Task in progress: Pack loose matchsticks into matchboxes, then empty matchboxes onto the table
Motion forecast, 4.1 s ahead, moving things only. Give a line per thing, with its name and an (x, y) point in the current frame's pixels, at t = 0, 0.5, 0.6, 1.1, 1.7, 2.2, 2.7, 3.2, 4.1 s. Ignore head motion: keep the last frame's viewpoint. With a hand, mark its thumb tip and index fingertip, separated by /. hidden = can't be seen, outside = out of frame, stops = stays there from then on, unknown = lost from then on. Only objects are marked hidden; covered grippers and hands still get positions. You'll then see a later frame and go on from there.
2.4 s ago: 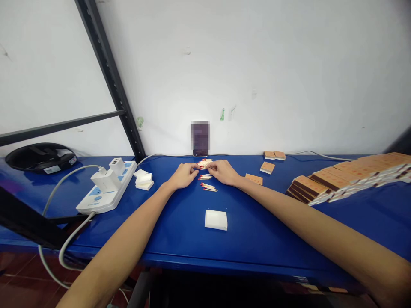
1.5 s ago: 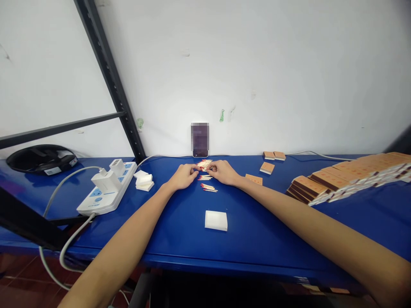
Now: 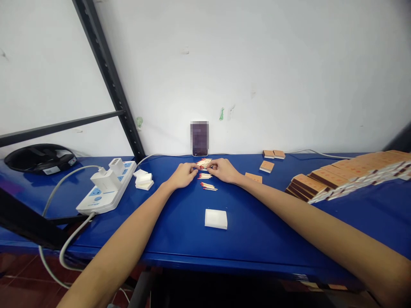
left hand: (197, 171)/(201, 171) (200, 172)/(203, 174) (199, 173)/(203, 175) (201, 180)/(205, 181) (193, 169)/(196, 164) (194, 172)/(196, 165) (197, 171)/(197, 166) (199, 170)/(199, 167) (200, 170)/(206, 168)
right hand: (209, 170)/(207, 171) (208, 173)/(207, 177) (208, 172)/(207, 176) (213, 166)/(208, 161) (206, 168)/(197, 158) (203, 168)/(197, 161) (204, 172)/(195, 163) (208, 173)/(202, 162) (205, 171)/(199, 163)

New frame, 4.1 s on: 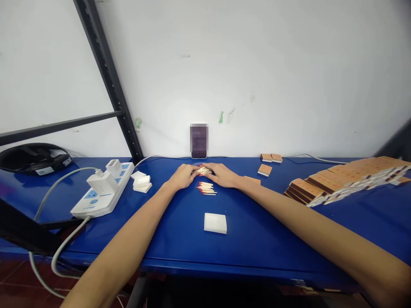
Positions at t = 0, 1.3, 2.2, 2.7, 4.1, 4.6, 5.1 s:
left hand: (199, 173)/(205, 171) (193, 171)/(196, 169) (197, 171)/(199, 170) (192, 171)/(195, 171) (189, 175)/(188, 176) (191, 172)/(193, 173) (194, 177)/(196, 178)
right hand: (204, 174)/(198, 165) (205, 174)/(202, 170) (206, 173)/(206, 174) (209, 173)/(209, 174) (211, 171)/(210, 173) stops

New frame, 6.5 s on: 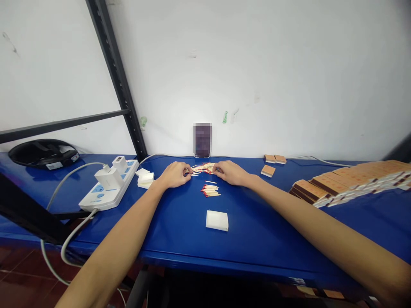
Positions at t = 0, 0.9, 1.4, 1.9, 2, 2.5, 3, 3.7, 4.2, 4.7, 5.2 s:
left hand: (189, 176)/(191, 174) (191, 176)/(192, 176) (191, 176)/(193, 176) (192, 176)/(194, 176) (192, 176)/(194, 176) (193, 176)/(195, 177) (193, 176)/(194, 177) (193, 176)/(195, 177) (196, 177)/(203, 175) (200, 180)/(208, 180) (194, 172)/(199, 171)

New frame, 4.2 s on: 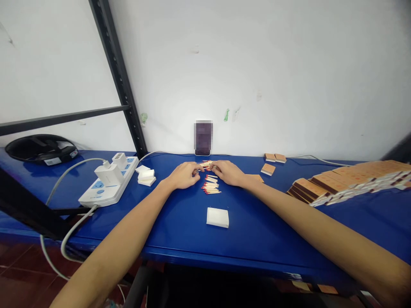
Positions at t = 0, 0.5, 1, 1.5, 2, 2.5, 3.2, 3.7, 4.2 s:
left hand: (196, 175)/(204, 172) (200, 177)/(208, 177) (195, 169)/(199, 169) (191, 167)/(194, 169) (194, 169)/(197, 171) (196, 172)/(200, 170) (199, 175)/(204, 171) (200, 173)/(204, 172) (199, 174)/(202, 176)

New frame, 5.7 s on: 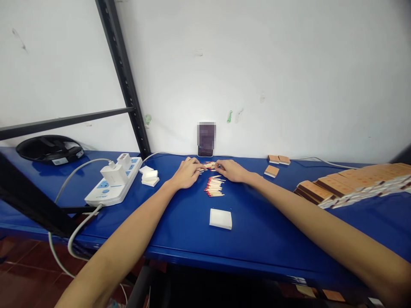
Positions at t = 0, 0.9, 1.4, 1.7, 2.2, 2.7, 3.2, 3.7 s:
left hand: (198, 170)/(207, 170) (198, 170)/(206, 171) (198, 170)/(205, 172) (191, 167)/(196, 168) (194, 174)/(193, 174) (197, 174)/(197, 175) (203, 172)/(203, 173) (191, 169)/(193, 169)
right hand: (217, 169)/(216, 171) (215, 168)/(213, 169) (216, 173)/(217, 175) (215, 174)/(216, 178) (214, 171)/(216, 175) (212, 176)/(213, 181) (212, 172)/(215, 176) (210, 171)/(211, 174)

